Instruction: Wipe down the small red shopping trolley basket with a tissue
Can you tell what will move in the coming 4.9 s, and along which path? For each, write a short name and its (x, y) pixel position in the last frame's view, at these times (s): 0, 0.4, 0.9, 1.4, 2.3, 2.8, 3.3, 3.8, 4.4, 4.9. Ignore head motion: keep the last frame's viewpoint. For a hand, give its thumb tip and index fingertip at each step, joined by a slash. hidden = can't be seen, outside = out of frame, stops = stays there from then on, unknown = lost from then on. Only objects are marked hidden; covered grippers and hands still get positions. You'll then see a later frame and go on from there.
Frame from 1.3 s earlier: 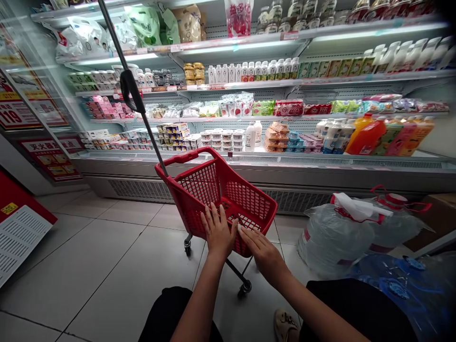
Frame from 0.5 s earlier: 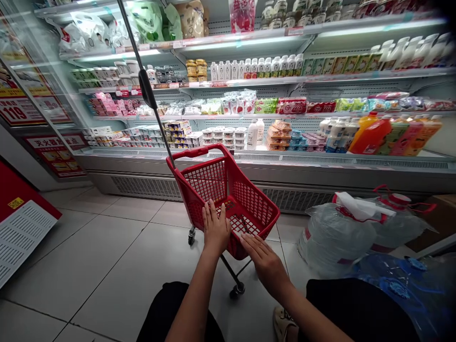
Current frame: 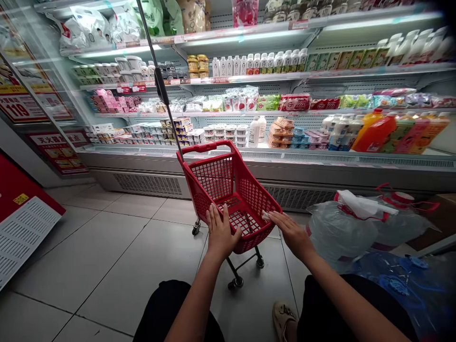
white tissue: (265, 216) (247, 229) (255, 225) (249, 225) (227, 234) (232, 206) (239, 202) (231, 210) (230, 208) (241, 198)
left hand: (236, 226)/(226, 205) (238, 226)/(231, 208) (240, 229)/(238, 208) (233, 231)/(237, 210) (223, 233)/(216, 213) (227, 234)/(211, 211) (220, 228)/(211, 209) (221, 226)/(216, 207) (220, 224)/(219, 206) (221, 229)/(213, 208)
right hand: (283, 228)/(268, 215) (264, 242)/(249, 227) (275, 236)/(257, 227) (267, 234)/(250, 227) (231, 249)/(216, 240) (247, 217)/(233, 206) (255, 216)/(242, 205) (250, 221)/(235, 212) (246, 225)/(231, 213) (259, 210)/(244, 199)

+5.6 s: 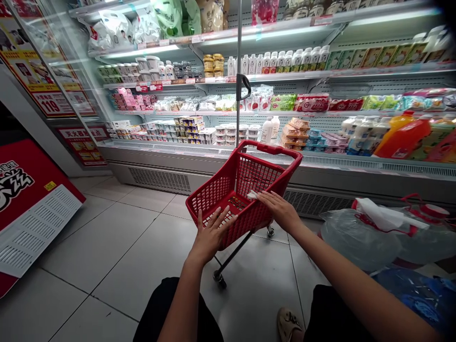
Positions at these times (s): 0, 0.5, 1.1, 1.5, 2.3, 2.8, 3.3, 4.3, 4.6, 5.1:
small red shopping trolley: (241, 194) (236, 195) (231, 197) (226, 200) (227, 199) (226, 199) (227, 199) (233, 198) stops
white tissue: (252, 195) (235, 202) (243, 195) (261, 183) (266, 181) (268, 178) (269, 175) (252, 194) (261, 187) (259, 187)
left hand: (218, 228)/(237, 216) (233, 223)/(232, 203) (236, 221)/(232, 203) (236, 224)/(236, 205) (237, 222)/(239, 204) (243, 220)/(244, 199) (249, 219)/(250, 198) (243, 223)/(240, 201) stops
right hand: (269, 207)/(255, 196) (251, 216)/(237, 205) (254, 207)/(243, 197) (277, 194)/(263, 184) (279, 193)/(266, 183) (283, 191)/(268, 181) (282, 188)/(269, 178) (267, 206)/(252, 195) (276, 201)/(262, 188) (269, 195)/(262, 183)

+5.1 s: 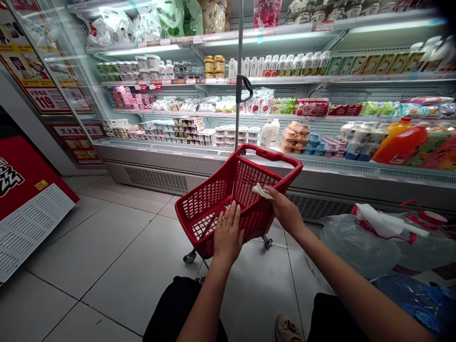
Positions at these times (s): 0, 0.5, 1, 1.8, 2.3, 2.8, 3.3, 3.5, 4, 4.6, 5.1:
small red shopping trolley: (234, 200) (235, 200) (233, 199) (235, 198) (240, 200) (236, 199) (231, 198) (232, 198) (229, 196) (222, 196) (218, 196)
white tissue: (260, 191) (247, 205) (240, 206) (244, 203) (228, 222) (257, 201) (230, 222) (236, 216) (245, 203) (246, 216) (250, 218)
left hand: (242, 228)/(240, 207) (241, 228)/(241, 208) (239, 214)/(244, 210) (220, 232)/(223, 220) (216, 237)/(221, 220) (217, 240)/(220, 221) (228, 247)/(225, 222) (225, 247)/(220, 221) (232, 241)/(229, 220) (224, 241)/(224, 220) (234, 250)/(235, 226)
right hand: (271, 200)/(264, 187) (251, 207)/(254, 212) (245, 220)/(241, 209) (262, 218)/(247, 208) (244, 233)/(230, 222) (266, 207)/(253, 194) (247, 241)/(232, 228) (255, 234)/(239, 222) (261, 224)/(246, 207) (262, 235)/(245, 221) (268, 242)/(251, 227)

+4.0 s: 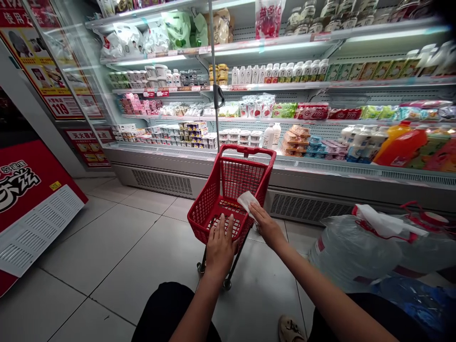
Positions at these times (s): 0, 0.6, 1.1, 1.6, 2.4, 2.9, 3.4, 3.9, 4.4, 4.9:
small red shopping trolley: (232, 195) (226, 194) (223, 195) (221, 194) (225, 193) (226, 193) stops
white tissue: (248, 201) (248, 213) (252, 215) (249, 215) (257, 214) (261, 211) (245, 218) (260, 213) (261, 214) (268, 210)
left hand: (235, 237)/(233, 216) (228, 237)/(228, 216) (237, 245)/(238, 222) (229, 240)/(229, 218) (240, 245)/(241, 219) (230, 238)/(231, 215) (241, 242)/(240, 215) (245, 236)/(249, 212) (243, 232)/(251, 214) (242, 233)/(250, 214)
right hand: (263, 221)/(248, 205) (263, 231)/(248, 217) (269, 237)/(254, 223) (269, 237)/(251, 222) (271, 236)/(255, 217) (280, 235)/(263, 216) (263, 242)/(246, 225) (274, 239)/(260, 215) (283, 233)/(265, 218) (281, 235)/(266, 214)

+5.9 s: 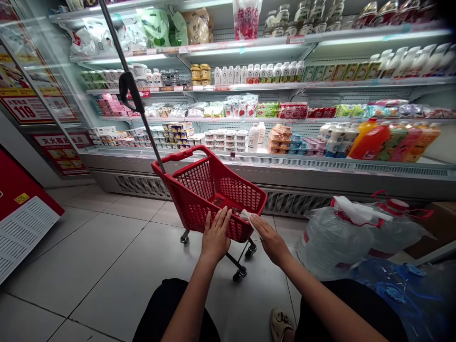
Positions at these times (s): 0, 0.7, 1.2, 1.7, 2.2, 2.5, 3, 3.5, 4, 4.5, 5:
small red shopping trolley: (210, 195) (206, 202) (208, 204) (206, 204) (209, 205) (209, 205) (210, 206) (213, 206) stops
white tissue: (247, 216) (259, 214) (252, 214) (245, 215) (257, 216) (237, 215) (256, 214) (256, 214) (229, 214) (239, 213) (223, 215)
left hand: (225, 234)/(232, 211) (221, 232)/(225, 207) (226, 235)/(231, 211) (227, 236)/(232, 211) (231, 237)/(235, 211) (227, 234)/(229, 209) (222, 235)/(225, 209) (219, 233)/(222, 209) (222, 230)/(225, 207) (214, 232)/(218, 207) (211, 230)/(210, 205)
right hand: (264, 235)/(251, 219) (274, 239)/(263, 222) (257, 233)/(253, 216) (256, 229)/(245, 213) (265, 234)/(255, 214) (248, 232)/(235, 214) (265, 234)/(255, 212) (269, 235)/(255, 215) (239, 231)/(227, 212) (246, 228)/(237, 209) (229, 227)/(217, 209)

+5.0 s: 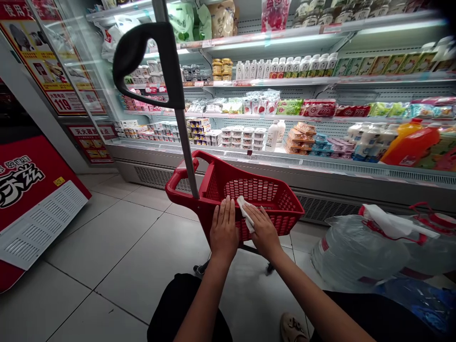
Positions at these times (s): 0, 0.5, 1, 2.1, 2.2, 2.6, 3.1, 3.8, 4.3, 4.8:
small red shopping trolley: (236, 200) (237, 201) (235, 202) (237, 204) (238, 205) (238, 207) (241, 208) (237, 210) (234, 208) (239, 207)
white tissue: (245, 211) (254, 214) (246, 213) (263, 220) (257, 221) (288, 232) (272, 236) (276, 244) (276, 243) (283, 249)
left hand: (232, 224)/(234, 200) (233, 228)/(241, 204) (238, 227)/(241, 206) (248, 236)/(248, 211) (252, 237)/(252, 213) (249, 243)/(250, 214) (255, 247)/(252, 220) (248, 246)/(247, 218) (260, 240)/(254, 217) (257, 234)/(250, 214)
right hand: (251, 224)/(240, 205) (263, 225)/(254, 207) (252, 224)/(242, 205) (271, 234)/(261, 214) (267, 234)/(255, 215) (292, 241)/(286, 221) (287, 261)/(272, 237) (293, 261)/(277, 240) (283, 250)/(270, 230) (292, 263)/(282, 242)

